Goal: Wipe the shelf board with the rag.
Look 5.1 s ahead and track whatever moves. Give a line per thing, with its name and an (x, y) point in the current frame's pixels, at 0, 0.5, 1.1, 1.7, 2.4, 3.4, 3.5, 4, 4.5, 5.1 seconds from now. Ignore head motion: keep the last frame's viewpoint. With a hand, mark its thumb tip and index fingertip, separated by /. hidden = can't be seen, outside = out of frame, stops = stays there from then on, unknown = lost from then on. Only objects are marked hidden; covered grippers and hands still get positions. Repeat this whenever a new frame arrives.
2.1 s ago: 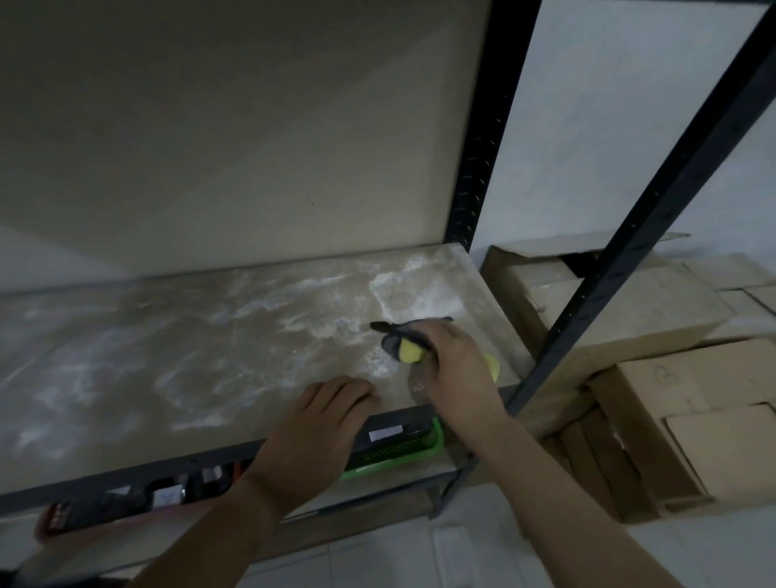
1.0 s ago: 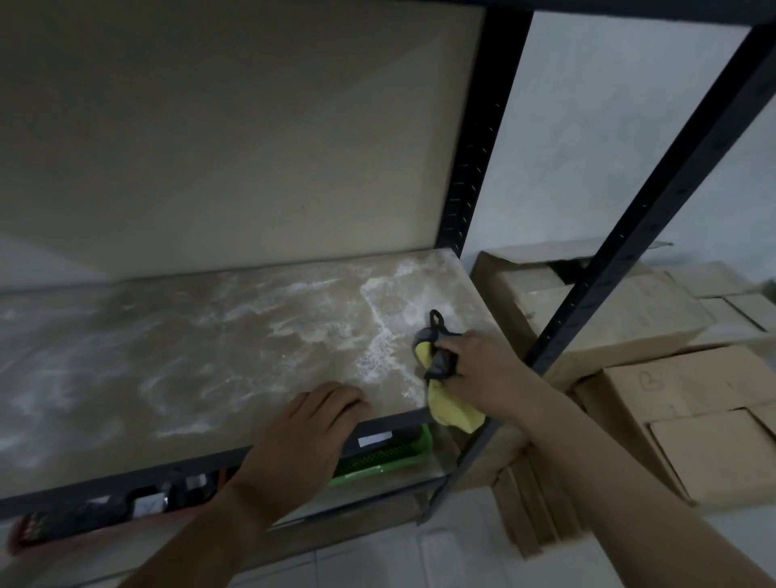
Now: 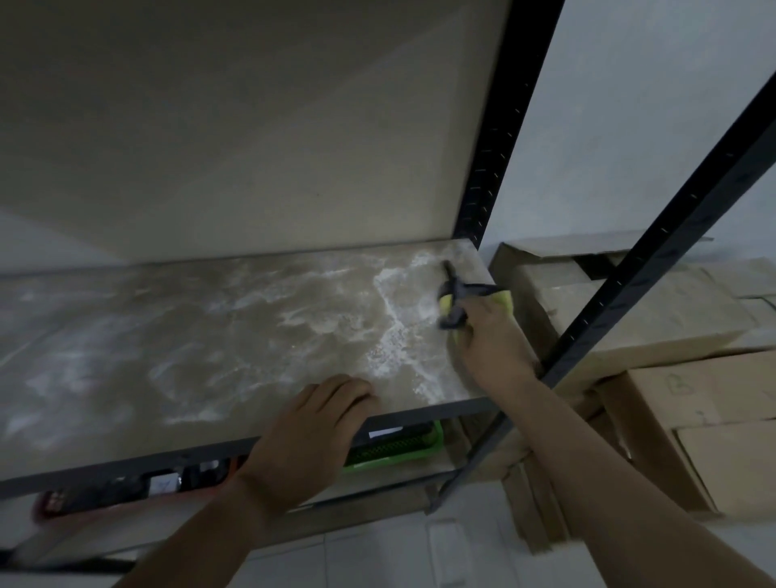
yellow and grey rag: (468, 304) (439, 289) (434, 251) (452, 237) (450, 238) (439, 256) (405, 278) (403, 257) (389, 262) (381, 273)
right hand: (463, 328)/(455, 309) (445, 304)/(433, 305) (443, 253)/(437, 255) (453, 255)/(460, 241) (440, 263)/(459, 234) (438, 274)/(432, 259) (422, 284)/(409, 273) (414, 269)/(401, 259) (401, 279)/(382, 265) (399, 273)/(384, 260)

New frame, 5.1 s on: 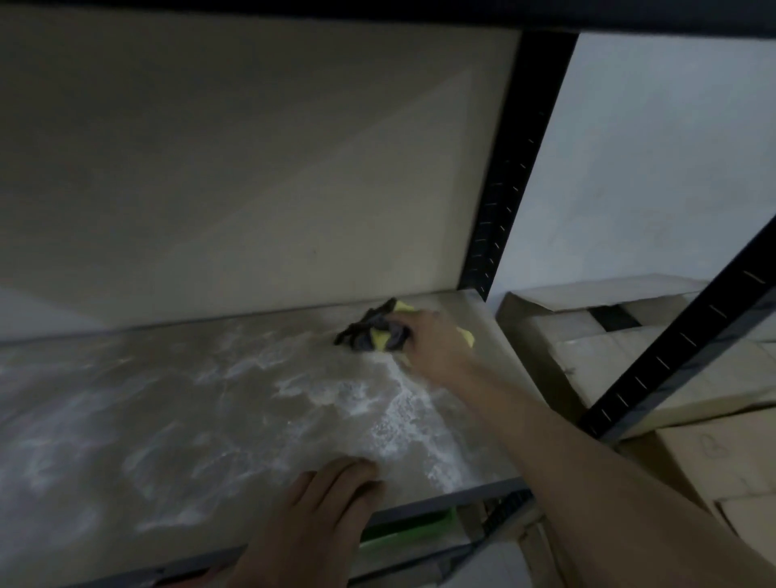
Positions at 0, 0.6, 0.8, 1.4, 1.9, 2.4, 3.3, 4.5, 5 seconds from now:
yellow and grey rag: (383, 332) (480, 336) (481, 354) (460, 337) (460, 332) (474, 322) (463, 320) (480, 373) (450, 327)
left hand: (362, 528)/(377, 502) (356, 528)/(373, 496) (262, 505)/(266, 475) (267, 512)/(266, 452) (281, 525)/(272, 452) stops
right hand: (402, 332)/(386, 318) (483, 327)/(482, 307) (481, 359)/(486, 339) (452, 364)/(465, 334) (468, 345)/(461, 321) (482, 337)/(474, 315) (469, 338)/(473, 312) (479, 382)/(484, 352) (461, 344)/(451, 320)

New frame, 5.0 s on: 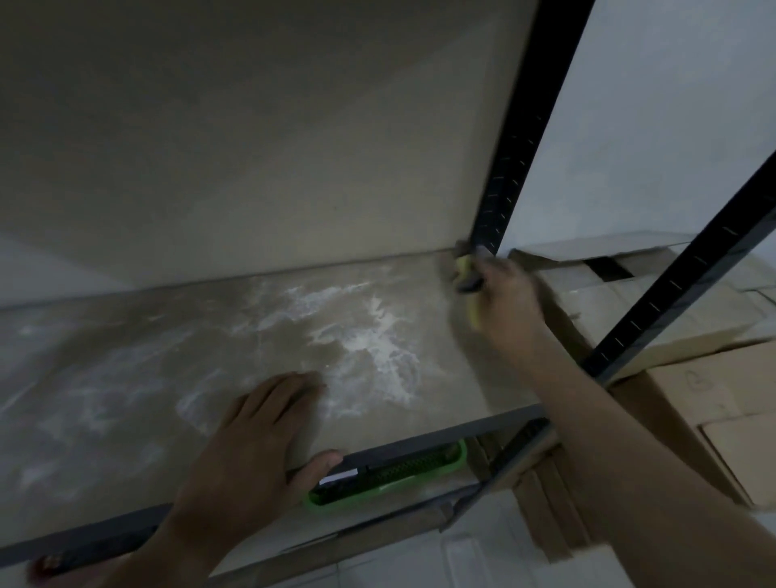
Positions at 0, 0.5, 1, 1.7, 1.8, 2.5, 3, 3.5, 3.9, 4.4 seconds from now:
yellow and grey rag: (470, 278) (452, 271) (436, 246) (428, 285) (404, 312) (432, 302) (417, 273) (439, 290) (475, 279) (488, 290)
right hand: (481, 293)/(470, 271) (455, 283)/(446, 261) (440, 265)/(432, 247) (440, 302)/(431, 281) (423, 323)/(404, 309) (453, 316)/(436, 310) (430, 267)/(416, 263) (456, 293)/(443, 278) (487, 288)/(473, 274) (497, 310)/(490, 284)

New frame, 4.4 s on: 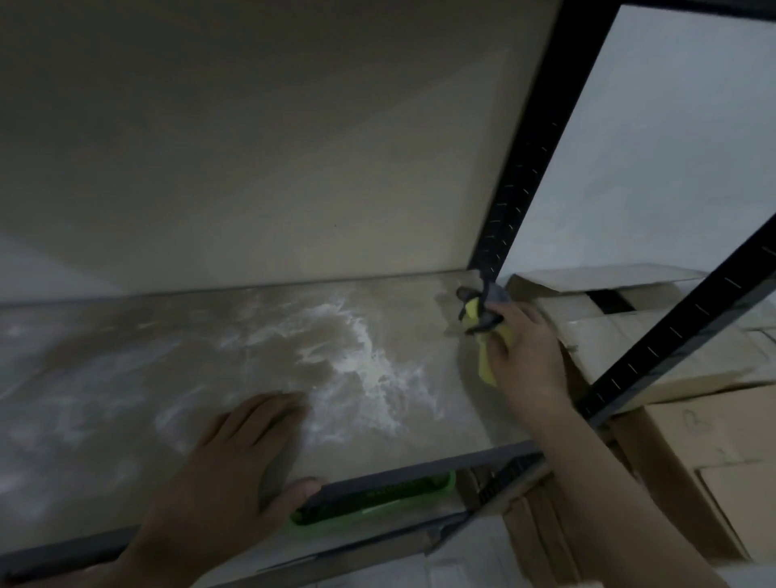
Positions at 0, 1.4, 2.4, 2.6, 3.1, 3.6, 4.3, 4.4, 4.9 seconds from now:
yellow and grey rag: (483, 318) (447, 289) (475, 353) (460, 350) (322, 362) (373, 319) (318, 310) (384, 274) (387, 283)
right hand: (491, 339)/(485, 311) (458, 305)/(441, 284) (469, 366)/(465, 331) (453, 373)/(458, 338) (338, 369)/(319, 349) (383, 343)/(374, 313) (334, 317)/(311, 299) (392, 288)/(382, 270) (397, 290)/(382, 275)

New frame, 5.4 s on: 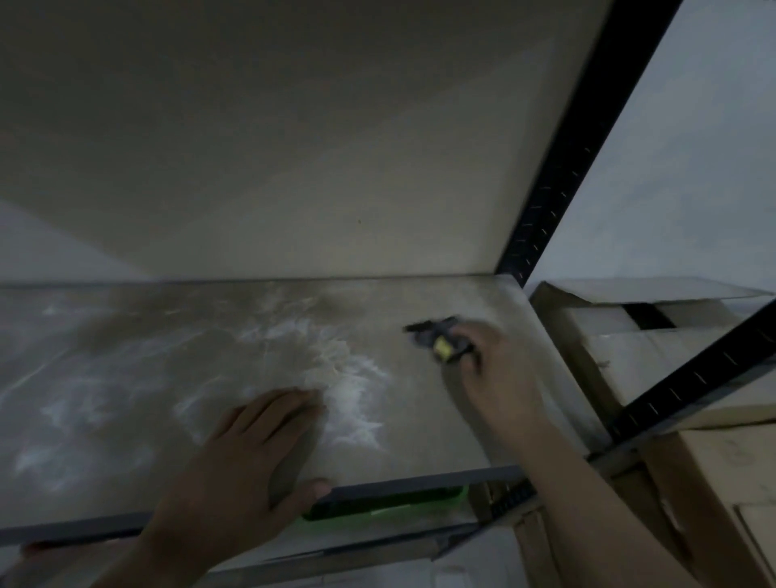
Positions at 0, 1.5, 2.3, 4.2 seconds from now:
yellow and grey rag: (443, 342) (431, 301) (289, 367) (323, 337)
left hand: (326, 480)/(317, 414) (241, 470)/(251, 413) (96, 475)/(122, 430) (116, 457)/(125, 409)
right hand: (465, 351)/(450, 330) (452, 326)/(437, 291) (282, 371)/(296, 347) (338, 355)/(323, 339)

